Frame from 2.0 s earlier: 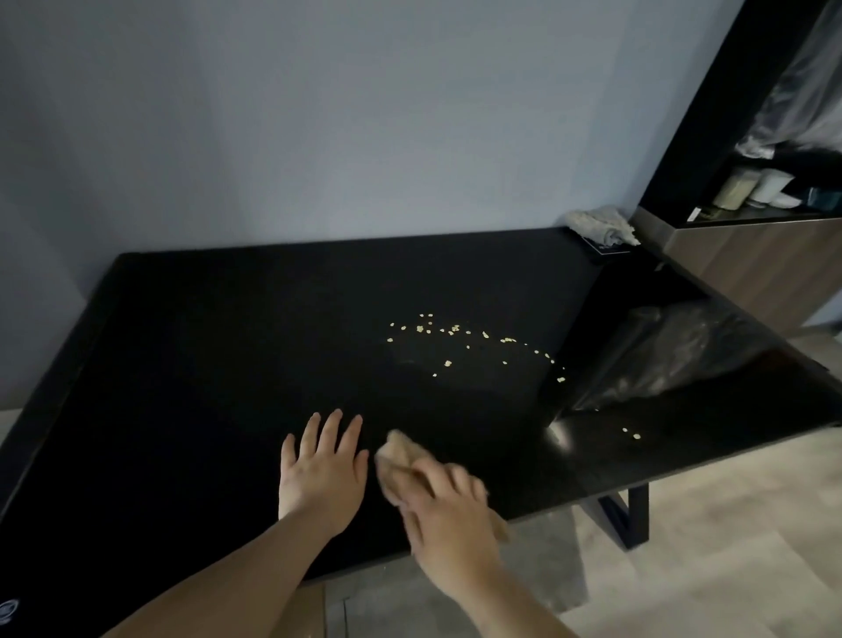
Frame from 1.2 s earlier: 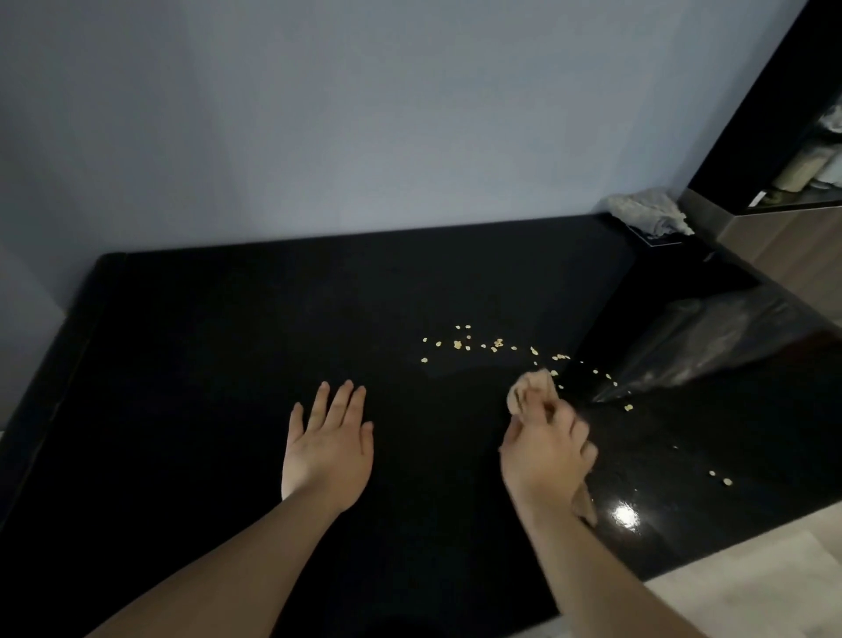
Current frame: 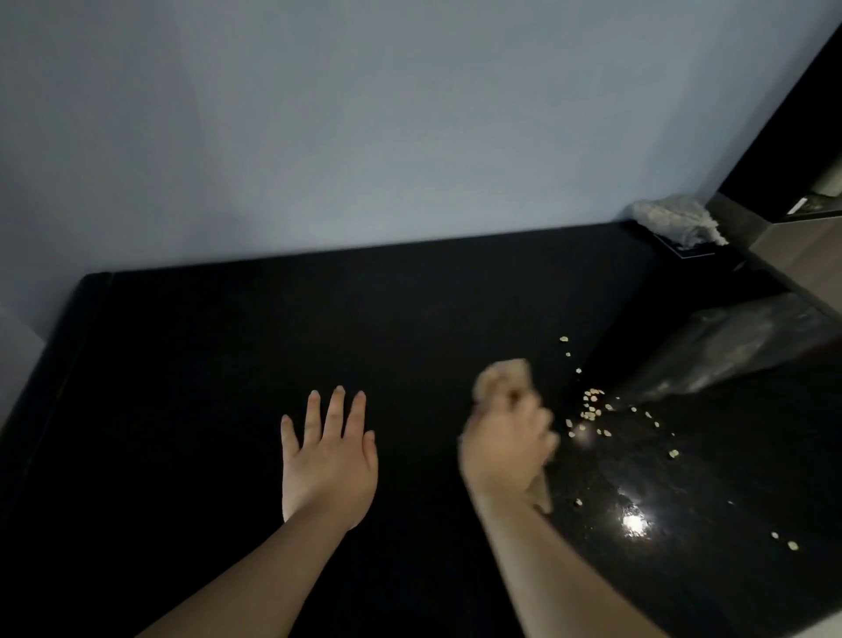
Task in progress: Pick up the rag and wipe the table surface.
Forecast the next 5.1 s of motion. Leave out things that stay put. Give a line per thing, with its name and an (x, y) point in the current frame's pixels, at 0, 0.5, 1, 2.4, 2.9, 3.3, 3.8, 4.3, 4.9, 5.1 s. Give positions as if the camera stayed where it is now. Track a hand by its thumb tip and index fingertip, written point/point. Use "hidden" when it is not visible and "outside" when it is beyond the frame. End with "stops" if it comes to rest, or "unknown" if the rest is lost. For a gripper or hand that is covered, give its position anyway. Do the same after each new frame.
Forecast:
tan rag: (508, 392) (546, 404) (578, 441) (606, 491) (640, 339) (618, 314) (582, 300) (563, 350) (587, 410) (611, 317)
scattered oat flakes: (592, 408) (611, 414) (625, 410) (625, 410) (625, 410) (625, 410) (625, 410) (610, 417) (637, 461) (623, 464)
left hand: (368, 422)/(354, 379) (433, 444)/(423, 397) (452, 477)/(430, 427) (558, 468)/(532, 420) (544, 413)/(514, 377) (531, 373)/(506, 338) (537, 361)/(508, 329) (535, 370)/(512, 336) (539, 403)/(514, 363) (570, 402)/(520, 365)
right hand: (476, 417)/(497, 384) (519, 433)/(538, 390) (543, 490)/(549, 439) (610, 569)/(597, 507) (637, 371)/(638, 340) (613, 330)/(602, 305) (579, 316)/(567, 289) (569, 371)/(540, 349) (601, 413)/(568, 399) (613, 327)/(602, 296)

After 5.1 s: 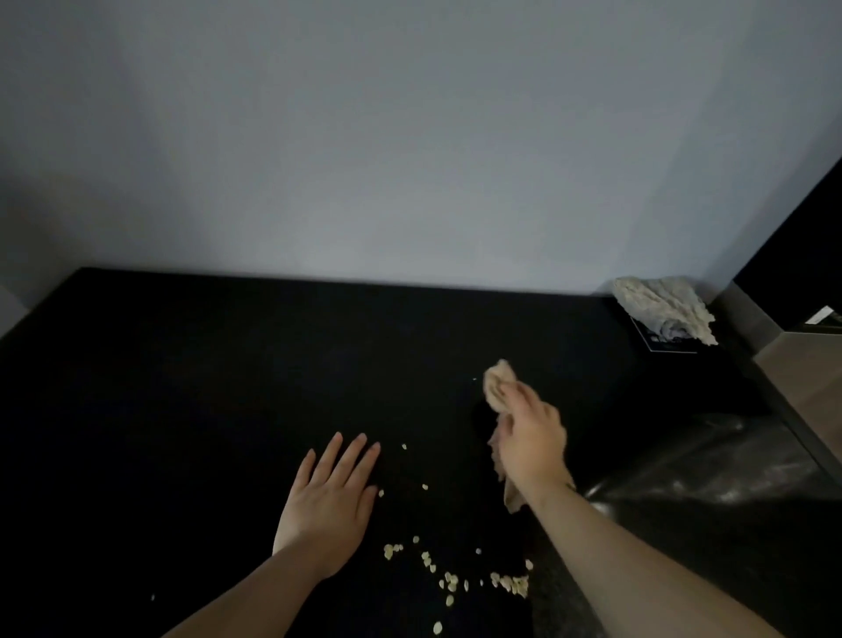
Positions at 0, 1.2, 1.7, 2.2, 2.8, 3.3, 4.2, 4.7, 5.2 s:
tan rag: (504, 403) (468, 439) (404, 557) (432, 571) (561, 570) (513, 637) (423, 535) outside outside
scattered oat flakes: (450, 576) (450, 576) (451, 599) (441, 620) (428, 637) (428, 637) (428, 637) outside outside
left hand: (378, 486)/(375, 432) (346, 528)/(357, 470) (350, 518)/(350, 462) (366, 530)/(358, 475) (374, 605)/(370, 534) (369, 623)/(368, 547) (314, 634)/(315, 559) outside/(318, 585) outside/(320, 628)
right hand: (502, 414)/(501, 378) (451, 456)/(452, 407) (420, 555)/(386, 555) (442, 587)/(407, 550) (557, 583)/(548, 536) outside/(506, 600) (429, 552)/(403, 514) outside outside

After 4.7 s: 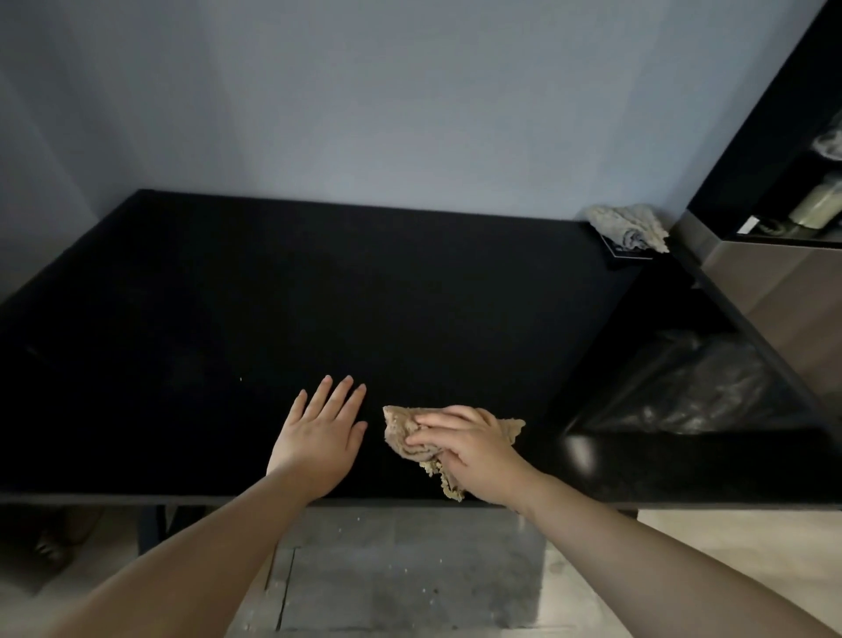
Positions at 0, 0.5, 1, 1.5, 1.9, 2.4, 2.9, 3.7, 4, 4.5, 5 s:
tan rag: (424, 434) (423, 487) (445, 442) (438, 453) (442, 437) (408, 469) (389, 511) (405, 513) (370, 486) (370, 421) (402, 365)
scattered oat flakes: (443, 480) (425, 542) (411, 591) stops
left hand: (363, 413)/(360, 372) (366, 439)/(363, 394) (366, 441)/(364, 396) (365, 449)/(366, 403) (365, 448)/(366, 401) (355, 432)/(364, 401) (373, 444)/(363, 429) (376, 489)/(375, 489) (348, 410)/(359, 428) (316, 392)/(329, 388) (213, 421)/(177, 389)
right hand: (437, 441)/(401, 432) (436, 497)/(397, 483) (446, 465)/(421, 432) (437, 480)/(416, 443) (433, 469)/(417, 432) (403, 472)/(393, 448) (380, 481)/(376, 476) (427, 426)/(422, 450) (402, 432)/(398, 453) (372, 423)/(367, 366) (375, 370)/(381, 341)

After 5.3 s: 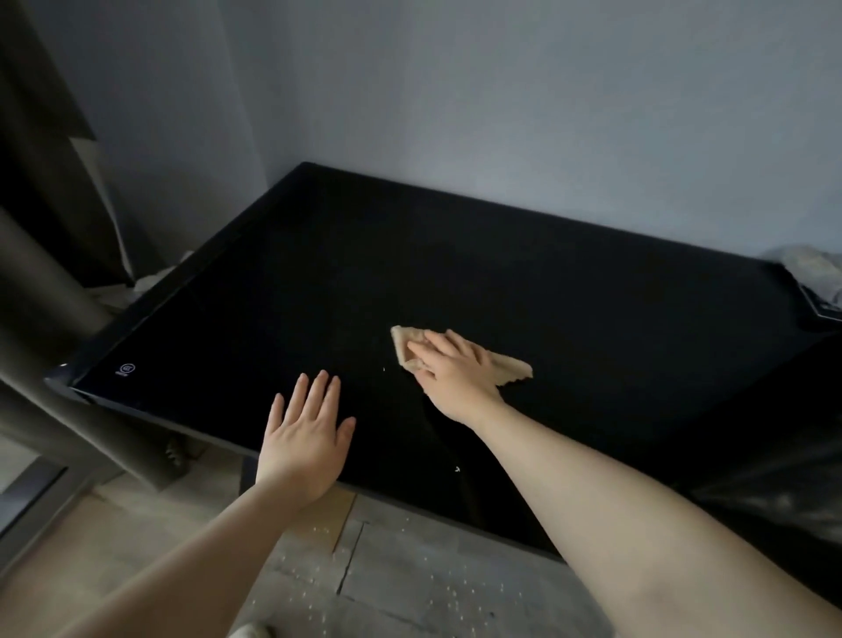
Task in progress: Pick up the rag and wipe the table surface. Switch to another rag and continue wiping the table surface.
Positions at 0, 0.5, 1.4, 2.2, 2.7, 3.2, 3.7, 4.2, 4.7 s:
tan rag: (441, 353) (481, 458) (779, 545) outside outside outside outside outside outside
left hand: (348, 408)/(330, 365) (422, 418)/(432, 380) (652, 475)/(665, 434) (723, 430)/(706, 380) (794, 512)/(783, 458) outside outside outside outside
right hand: (419, 364)/(407, 335) (480, 486)/(444, 475) (832, 548)/(830, 522) outside outside outside outside outside outside

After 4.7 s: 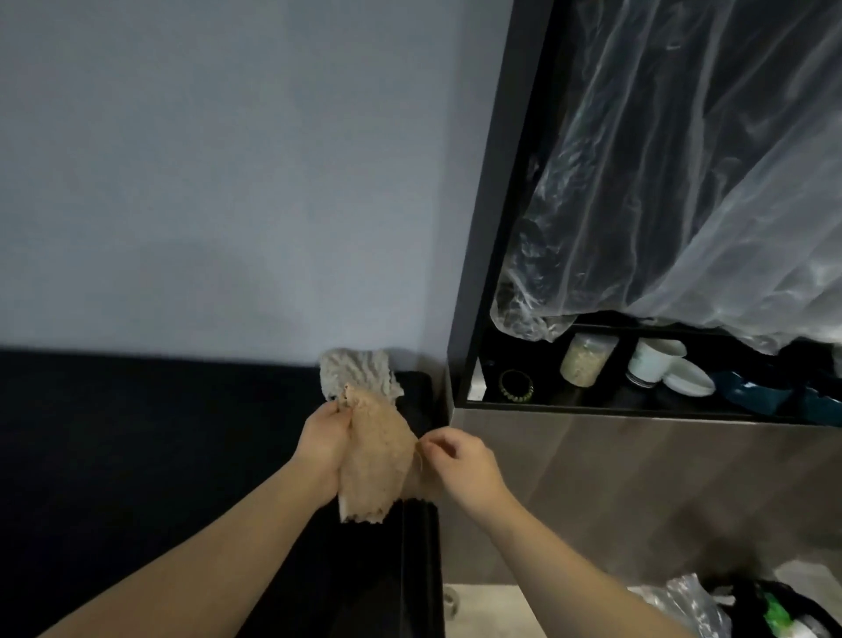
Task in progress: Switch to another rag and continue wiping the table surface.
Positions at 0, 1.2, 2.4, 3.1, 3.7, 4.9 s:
tan rag: (375, 454) (368, 373) (378, 390) stops
grey rag: (359, 371) (417, 343) (350, 544) (370, 493) (372, 467) (366, 538)
left hand: (351, 408)/(374, 407) (338, 341)/(349, 343) (278, 538)/(273, 491) (253, 490)/(251, 442) (239, 487)/(251, 443) (248, 538)/(238, 486)
right hand: (424, 440)/(411, 441) (426, 344)/(430, 333) (322, 558)/(330, 521) (328, 479)/(356, 442) (338, 455)/(357, 427) (325, 518)/(355, 474)

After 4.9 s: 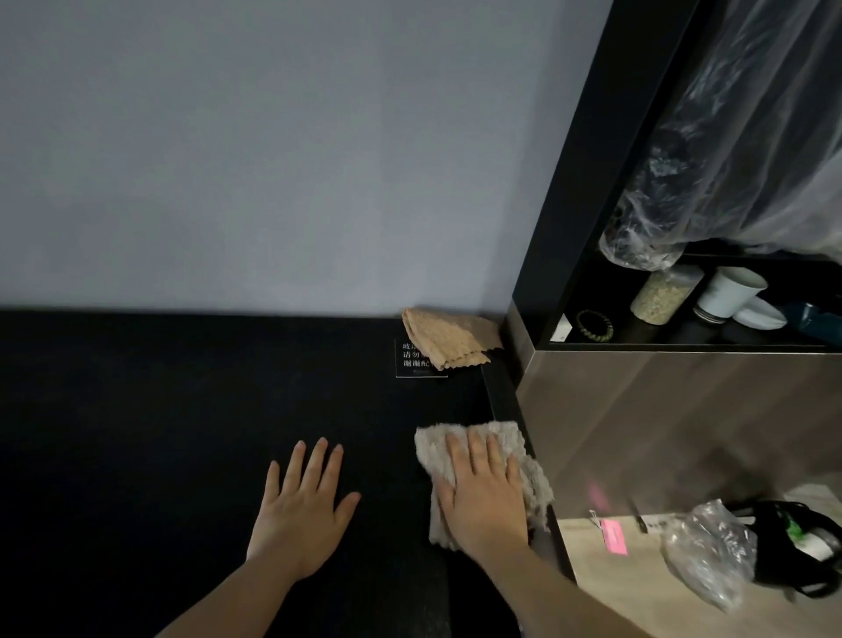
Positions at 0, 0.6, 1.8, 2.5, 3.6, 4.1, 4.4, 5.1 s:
grey rag: (480, 479) (486, 509) (493, 544) (482, 592) outside outside outside outside
left hand: (357, 486)/(336, 437) (359, 508)/(338, 453) (355, 550)/(341, 485) (350, 564)/(345, 495) outside/(351, 579) outside/(351, 584) outside/(350, 588) outside/(348, 592)
right hand: (438, 462)/(455, 419) (452, 514)/(451, 449) (458, 561)/(455, 498) (442, 605)/(449, 524) outside/(438, 615) outside/(545, 609) outside/(538, 625) outside

